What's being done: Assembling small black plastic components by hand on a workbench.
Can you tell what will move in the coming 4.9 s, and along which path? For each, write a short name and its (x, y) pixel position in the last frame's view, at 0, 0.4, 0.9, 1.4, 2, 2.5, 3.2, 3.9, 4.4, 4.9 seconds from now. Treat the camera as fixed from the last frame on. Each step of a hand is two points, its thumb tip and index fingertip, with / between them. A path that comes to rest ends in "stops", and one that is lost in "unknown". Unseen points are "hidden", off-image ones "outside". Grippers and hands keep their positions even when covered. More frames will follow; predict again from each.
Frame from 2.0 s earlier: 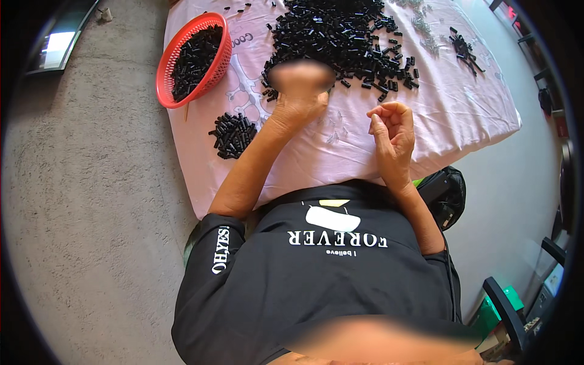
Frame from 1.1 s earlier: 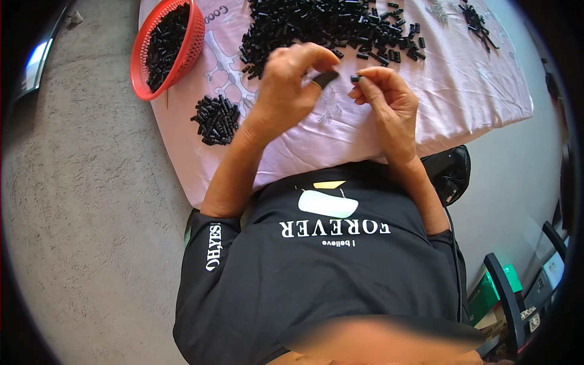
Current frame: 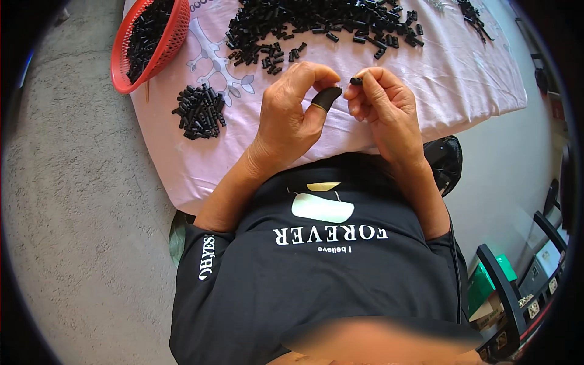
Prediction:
small black plastic tube piece: (356, 81) (352, 86) (355, 87) (347, 93) (350, 103) (349, 81) (348, 75) (346, 82) (349, 87) (355, 87)
small black plastic tube piece: hidden hidden hidden hidden hidden (279, 66) (322, 77) (338, 85) (341, 91) (348, 91)
left hand: (328, 96)/(334, 83) (327, 98)/(343, 88) (326, 93)/(331, 78) (330, 97)/(333, 83) (331, 109)/(338, 92) (260, 76)/(273, 62) (312, 84)/(315, 74) (325, 95)/(330, 84) (325, 104)/(332, 96) (336, 103)/(341, 95)
right hand: (368, 77)/(355, 79) (361, 83)/(349, 77) (358, 93)/(353, 81) (356, 95)/(346, 84) (355, 100)/(344, 94) (356, 77)/(344, 73) (355, 78)/(344, 69) (352, 82)/(340, 78) (355, 83)/(341, 82) (360, 81)/(345, 85)

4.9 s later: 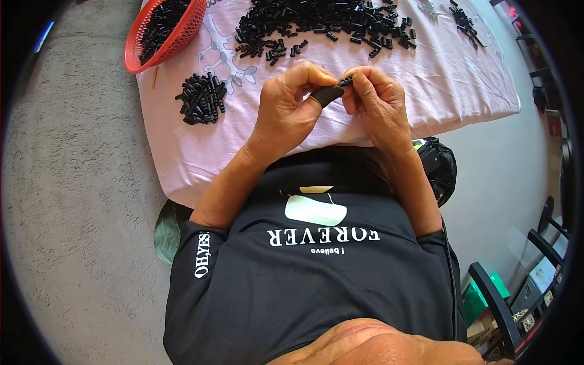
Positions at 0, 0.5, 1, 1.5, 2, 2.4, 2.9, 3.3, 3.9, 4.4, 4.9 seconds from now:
small black plastic tube piece: (349, 80) (347, 80) (346, 81) (348, 82) (348, 86) (349, 88) (352, 87) (355, 88) (356, 89) (356, 92) (352, 94)
small black plastic tube piece: (342, 84) (341, 82) (341, 83) (343, 85) (342, 91) (342, 94) (348, 96) (354, 99) stops
left hand: (330, 93)/(334, 86) (330, 89)/(333, 83) (328, 88)/(333, 83) (332, 90)/(334, 84) (333, 102)/(333, 91) (329, 105)/(333, 94) (332, 107)/(337, 94) (343, 106)/(355, 79) (353, 105)/(361, 76) (343, 102)/(361, 79) (333, 101)/(354, 81)
right hand: (353, 76)/(339, 80) (352, 77)/(339, 78) (351, 79)/(339, 76) (352, 79)/(339, 78) (352, 79)/(338, 82) (352, 82)/(339, 89) (357, 79)/(342, 90) (361, 77)/(344, 91) (360, 80)/(343, 93) (359, 83)/(342, 94) (354, 86)/(339, 99)

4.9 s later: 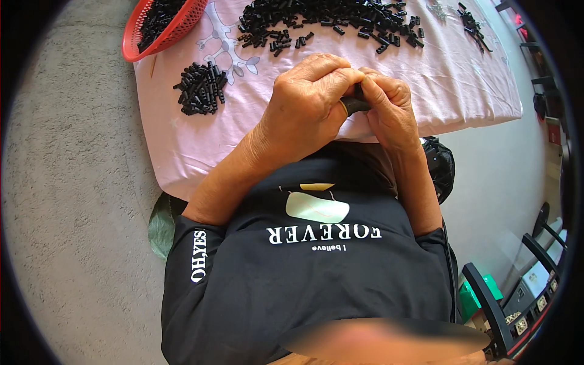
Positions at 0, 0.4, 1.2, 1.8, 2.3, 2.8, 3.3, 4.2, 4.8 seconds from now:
small black plastic tube piece: hidden hidden hidden hidden hidden hidden (318, 21) (342, 58) (344, 64)
left hand: (339, 94)/(362, 75) (344, 91)/(363, 73) (239, 69)/(243, 47) (260, 64)/(266, 53) (269, 50)/(277, 39) (286, 40)/(296, 31) (307, 22)/(317, 13) (325, 58)/(336, 48) (330, 68)/(340, 55)
right hand: (361, 80)/(345, 93) (364, 76)/(345, 90) (357, 76)/(338, 83) (360, 60)/(346, 51) (355, 63)/(345, 53) (352, 63)/(343, 53) (352, 63)/(344, 53) (344, 66)/(344, 52) (350, 64)/(343, 54)

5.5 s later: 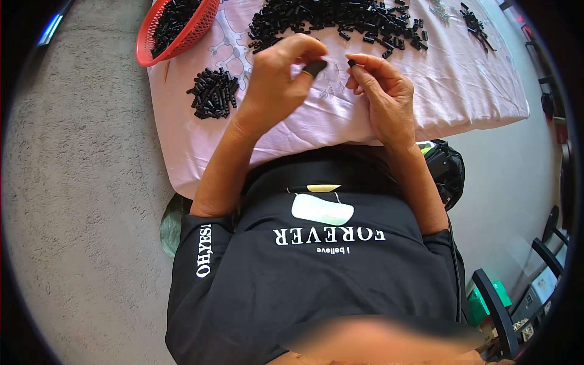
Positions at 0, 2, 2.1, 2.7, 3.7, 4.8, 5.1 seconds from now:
small black plastic tube piece: (351, 63) (344, 76) (345, 76) (346, 72) (346, 72) (349, 77) (352, 76)
small black plastic tube piece: hidden hidden hidden hidden (334, 72) (343, 79) (346, 81)
left hand: (317, 68)/(323, 54) (328, 80)/(328, 71) (325, 80)/(326, 70) (278, 68)/(282, 61) (332, 83)/(331, 69) (332, 87)/(339, 81) (344, 88)/(342, 80)
right hand: (353, 71)/(347, 59) (351, 74)/(343, 71) (351, 74)/(343, 71) (353, 73)/(344, 68) (352, 72)/(344, 66) (355, 75)/(347, 69) (357, 75)/(348, 70)

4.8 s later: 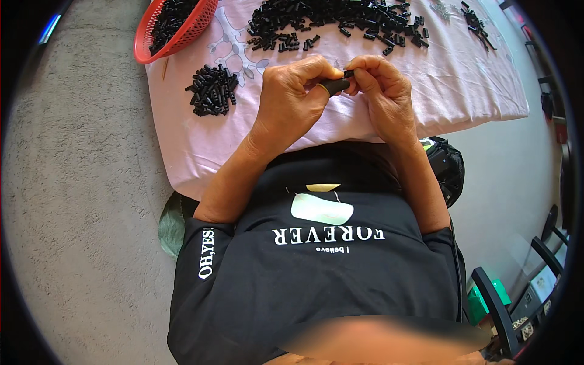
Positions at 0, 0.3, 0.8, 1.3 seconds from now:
small black plastic tube piece: (343, 76) (346, 77) (352, 78) (355, 85)
left hand: (332, 83)/(339, 77) (345, 85)/(343, 76) (340, 85)/(354, 60) (333, 88)/(359, 69)
right hand: (356, 72)/(347, 65) (357, 71)/(348, 67) (360, 67)/(351, 50) (358, 74)/(354, 44)

